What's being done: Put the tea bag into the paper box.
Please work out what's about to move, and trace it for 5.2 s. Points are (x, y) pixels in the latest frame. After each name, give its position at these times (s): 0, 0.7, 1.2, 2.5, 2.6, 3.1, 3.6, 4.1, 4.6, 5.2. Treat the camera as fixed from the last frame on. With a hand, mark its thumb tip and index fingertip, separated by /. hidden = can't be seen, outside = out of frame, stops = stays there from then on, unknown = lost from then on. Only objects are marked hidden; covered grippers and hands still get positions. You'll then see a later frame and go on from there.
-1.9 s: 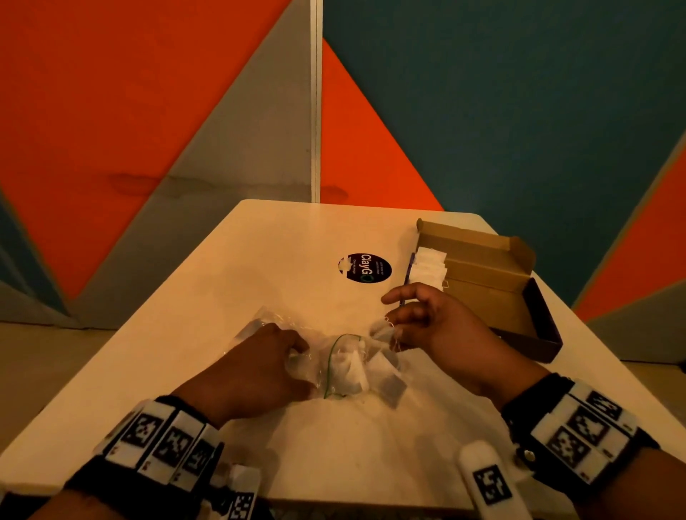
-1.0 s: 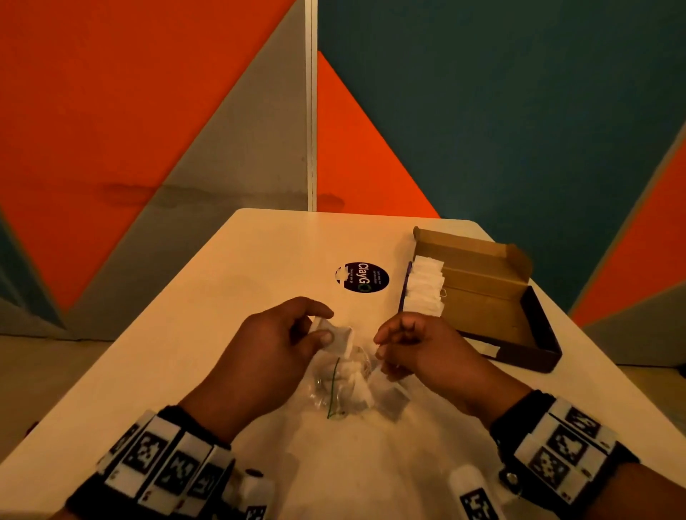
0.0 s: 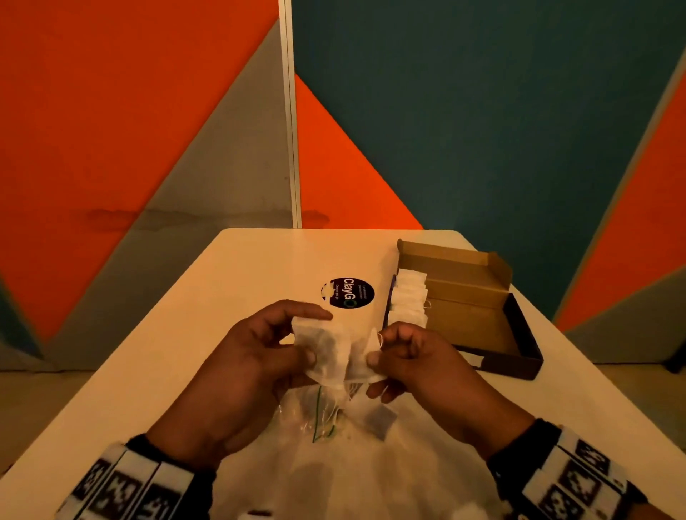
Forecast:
white tea bags: (330, 353) (362, 359) (351, 364) (360, 356) (360, 354) (356, 364) (298, 351) (338, 365) (330, 381) (357, 361)
left hand: (319, 363)/(329, 324) (371, 358)/(367, 350) (348, 379)/(353, 364) (359, 355)/(352, 348) (352, 351)/(347, 347) (356, 355)/(363, 354) (306, 339)/(308, 347) (348, 352)/(352, 355) (330, 357)/(333, 362) (347, 343)/(351, 336)
right hand: (369, 356)/(365, 350) (366, 352)/(356, 350) (393, 335)/(385, 337) (397, 338)/(372, 337) (402, 336)/(378, 337) (366, 357)/(357, 362) (396, 364)/(384, 364) (335, 384)/(335, 355) (366, 348)/(356, 353) (367, 373)/(350, 374)

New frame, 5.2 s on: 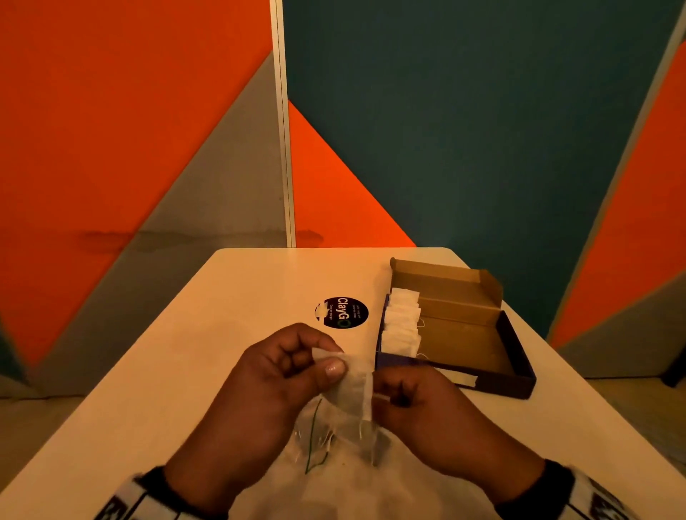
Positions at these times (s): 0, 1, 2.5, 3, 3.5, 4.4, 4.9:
white tea bags: (348, 386) (359, 387) hidden hidden (430, 308) stops
white tea bags: (371, 446) (371, 446) (371, 446) (371, 446) (371, 446) (378, 438) (418, 402)
clear plastic zip bag: (311, 445) (311, 445) hidden hidden hidden (304, 419) (307, 419)
left hand: (338, 369)/(342, 362) (355, 377)/(349, 354) unknown
right hand: (360, 398)/(342, 399) (372, 387)/(370, 341) unknown

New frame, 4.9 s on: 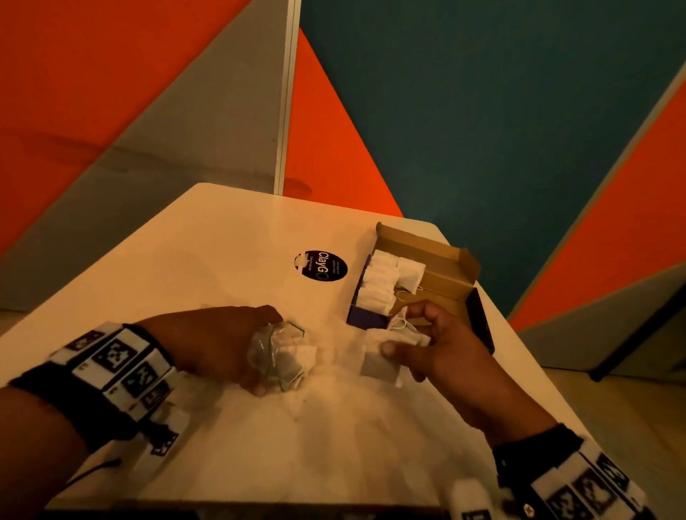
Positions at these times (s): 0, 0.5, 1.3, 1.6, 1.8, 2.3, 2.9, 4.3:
white tea bags: (386, 352) (340, 350) (324, 366) (322, 360) (313, 356) (301, 371) (316, 376) (303, 345)
clear plastic zip bag: (275, 354) (190, 340) stops
left hand: (269, 397)/(289, 330) (346, 334)/(328, 342) (330, 353)/(324, 329) (329, 341)/(330, 343) (314, 336)/(309, 345) (299, 351)/(295, 360) (313, 358)/(316, 349) (298, 312)/(293, 319)
right hand: (380, 338)/(393, 313) (360, 331)/(355, 321) (344, 317)/(336, 324) (347, 303)/(334, 309) (367, 297)/(354, 305) (389, 300)/(385, 315) (364, 291)/(353, 302) (397, 293)/(399, 282)

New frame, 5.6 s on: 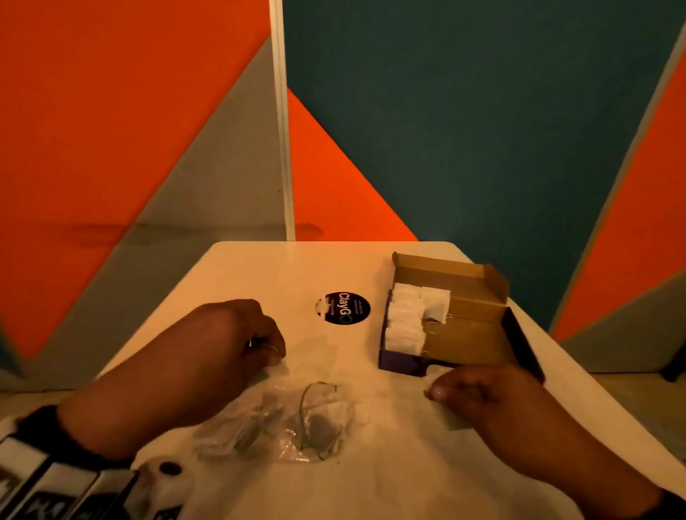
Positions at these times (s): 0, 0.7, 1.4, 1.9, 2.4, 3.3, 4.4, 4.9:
white tea bags: (266, 371) (328, 410) (346, 395) (386, 393) (377, 393) (377, 390) (450, 299) (438, 311)
left hand: (278, 350)/(282, 363) (318, 388)/(325, 398) (328, 399)/(328, 393) (385, 407)/(381, 377) (377, 385)/(370, 349) (371, 381)/(361, 382) unknown
right hand: (431, 380)/(422, 385) (346, 395)/(337, 394) (362, 404)/(359, 402) (395, 372)/(393, 330) (391, 379)/(378, 357) (379, 395)/(384, 379) (457, 303)/(461, 306) (442, 317)/(444, 319)

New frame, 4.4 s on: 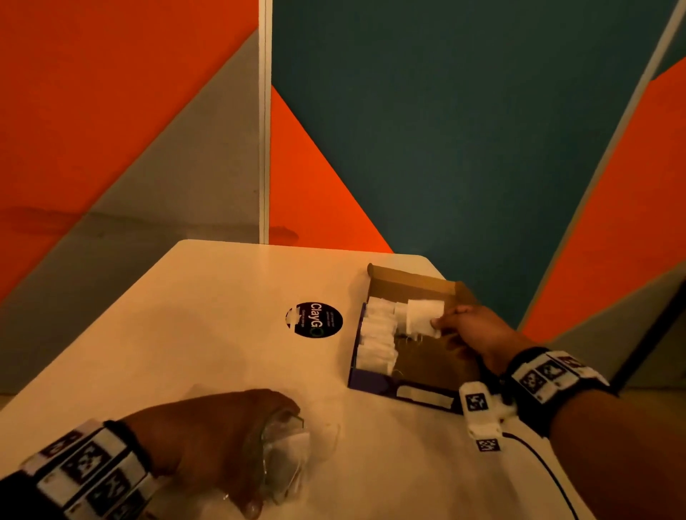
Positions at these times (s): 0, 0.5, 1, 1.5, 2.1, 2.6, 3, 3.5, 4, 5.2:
white tea bags: (424, 318) (411, 329) stops
white tea bags: hidden hidden hidden hidden (329, 425) (337, 409) (337, 405) (355, 370) (389, 391) (354, 423)
single white tea bag: hidden hidden hidden hidden hidden hidden (319, 463) (319, 463) (319, 463) (309, 436)
clear plastic zip bag: hidden hidden (272, 452) (263, 459) (259, 470) (255, 519) stops
right hand: (432, 322)/(435, 325) (415, 334)/(417, 336) (404, 329)/(411, 329) (301, 474)/(283, 455) (332, 428)/(332, 433) (344, 411)/(338, 425) (353, 389)/(342, 428) (374, 355)/(363, 397) (402, 372)/(415, 371) (378, 412)/(377, 401)

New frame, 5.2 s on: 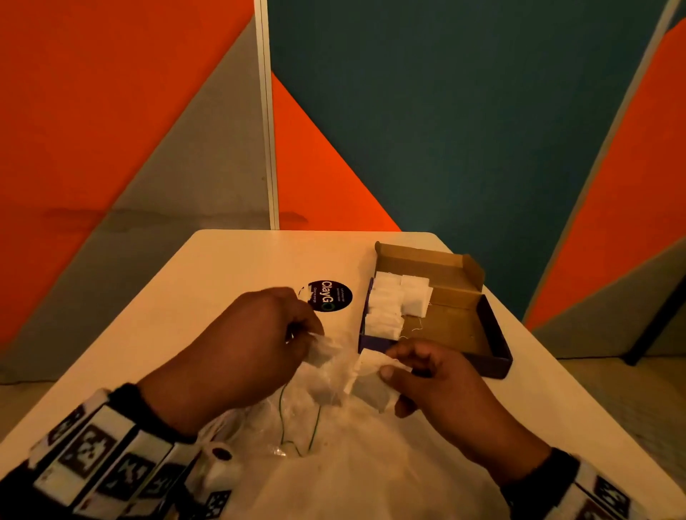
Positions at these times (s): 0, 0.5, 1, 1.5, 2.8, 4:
white tea bags: (359, 373) (341, 354) (344, 378) (326, 386) (350, 377) (334, 372)
single white tea bag: (319, 384) (352, 446) stops
left hand: (310, 333)/(327, 336) (325, 330)/(334, 315) (343, 356)/(338, 358) (332, 348)/(340, 355) (341, 362)/(352, 359) (325, 343)/(332, 348)
right hand: (381, 365)/(380, 355) (370, 365)/(369, 365) (364, 373)/(371, 374) (347, 388)/(331, 380) (374, 350)/(347, 341) (339, 374)/(336, 359)

